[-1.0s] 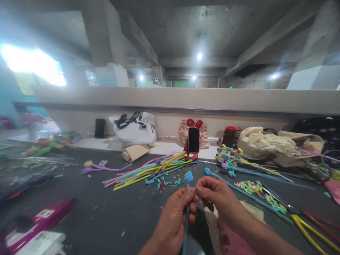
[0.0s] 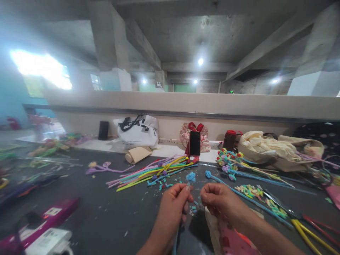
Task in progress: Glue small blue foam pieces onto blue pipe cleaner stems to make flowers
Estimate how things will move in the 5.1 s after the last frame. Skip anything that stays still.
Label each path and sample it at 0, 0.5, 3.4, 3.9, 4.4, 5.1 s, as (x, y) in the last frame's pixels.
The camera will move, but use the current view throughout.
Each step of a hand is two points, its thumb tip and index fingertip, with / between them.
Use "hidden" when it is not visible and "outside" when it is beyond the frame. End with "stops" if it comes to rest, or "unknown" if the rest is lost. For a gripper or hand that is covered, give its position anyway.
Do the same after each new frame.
blue pipe cleaner flower: (191, 178) (192, 182) (206, 193) (206, 193) (206, 191) (212, 199)
left hand: (192, 187)/(193, 194) (198, 193)/(198, 197) (215, 203)/(218, 213) (214, 202)/(217, 214) (210, 199)/(214, 226) (218, 208)/(224, 238)

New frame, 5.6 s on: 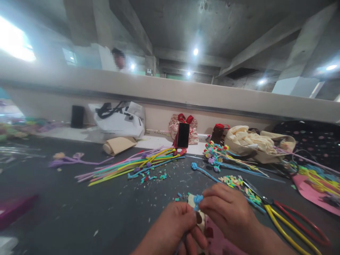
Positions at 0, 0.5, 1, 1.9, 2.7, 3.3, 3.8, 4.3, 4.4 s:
blue pipe cleaner flower: (198, 202) (199, 206) (199, 210) (193, 189) (212, 170) (207, 174) (204, 176) stops
left hand: (204, 217)/(205, 238) (201, 224)/(202, 250) (200, 226)/(203, 248) (194, 199)/(197, 210) (176, 183)/(183, 199) (173, 178)/(173, 212) (187, 205)/(176, 210) (172, 178)/(172, 208) (170, 178)/(175, 209)
right hand: (207, 205)/(202, 212) (207, 206)/(203, 210) (206, 208)/(203, 215) (211, 199)/(207, 207) (206, 193)/(211, 207) (200, 200)/(205, 215) (199, 203)/(202, 217) (198, 205)/(203, 220) (198, 205)/(203, 220)

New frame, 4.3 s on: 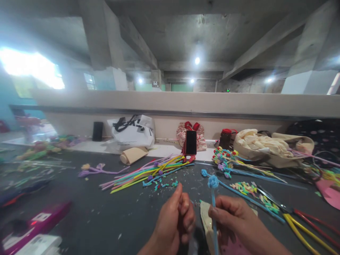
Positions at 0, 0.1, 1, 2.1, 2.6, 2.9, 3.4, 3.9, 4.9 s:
blue pipe cleaner flower: (213, 183) (213, 183) (211, 186) (211, 186) (208, 188) (205, 192) (210, 199) (215, 204) (215, 206)
left hand: (183, 184)/(185, 212) (182, 184)/(188, 212) (192, 213)/(184, 208) (189, 190)/(190, 214) (203, 200)/(205, 209) (208, 210)/(205, 215) (215, 213)/(210, 223) (217, 222)/(211, 228) (211, 218)/(214, 237)
right hand: (209, 209)/(215, 225) (209, 209)/(215, 225) (207, 214)/(215, 229) (207, 213)/(214, 227) (205, 218)/(214, 230) (200, 221)/(209, 236) (218, 197)/(208, 190) (214, 204)/(206, 201) (217, 214)/(207, 198)

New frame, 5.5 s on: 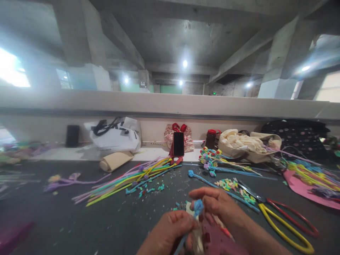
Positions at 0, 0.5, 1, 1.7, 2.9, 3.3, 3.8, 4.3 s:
blue pipe cleaner flower: (198, 208) (197, 207) (196, 208) (197, 211) (188, 199) (191, 202) (191, 203) (157, 175)
left hand: (197, 215)/(196, 238) (194, 214)/(195, 236) (192, 213)/(195, 231) (195, 219)/(193, 237) (190, 210)/(193, 219) (192, 213)/(190, 226) (193, 213)/(187, 223) (159, 188)/(160, 188)
right hand: (199, 199)/(191, 197) (200, 197)/(193, 198) (200, 206)/(191, 196) (197, 218)/(191, 207) (198, 196)/(193, 196) (197, 200)/(191, 197) (196, 198)/(191, 196) (196, 204)/(197, 208)

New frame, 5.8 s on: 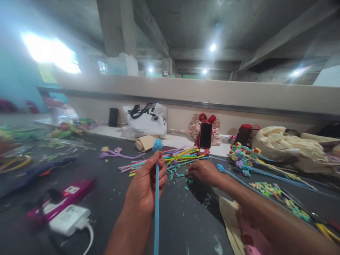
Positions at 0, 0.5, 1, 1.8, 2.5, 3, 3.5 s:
blue pipe cleaner flower: (158, 147) (167, 149) (213, 176) (222, 188) (227, 196) (224, 194) (228, 201)
pink hot glue gun: (255, 239) (255, 239) (255, 239) (255, 239) (255, 239) (255, 239) (261, 231)
small blue foam piece: hidden (176, 168) (217, 191) (230, 200) (231, 205) hidden hidden
left hand: (160, 155)/(163, 154) (170, 158)/(171, 159) (215, 187)/(214, 193) (231, 200)/(229, 208) (238, 210)/(237, 224) (234, 205)/(233, 216) (234, 216)/(232, 221)
right hand: (191, 172)/(189, 172) (178, 174)/(179, 171) (227, 200)/(218, 200) (231, 201)/(235, 207) (235, 212)/(234, 215) (276, 252)/(272, 243) (285, 251)/(276, 243)

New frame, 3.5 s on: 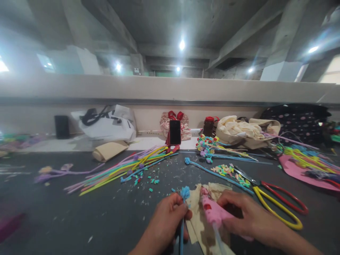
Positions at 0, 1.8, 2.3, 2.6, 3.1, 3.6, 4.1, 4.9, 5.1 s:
blue pipe cleaner flower: (185, 193) (181, 190) (181, 191) (178, 186) (183, 189) (189, 202) (196, 219) stops
pink hot glue gun: (212, 210) hidden hidden hidden (208, 231) stops
left hand: (189, 205)/(188, 211) (185, 206)/(186, 219) (186, 203)/(188, 219) (181, 195)/(181, 210) (186, 202)/(187, 214) (189, 215)/(188, 227) (188, 227)/(194, 239) stops

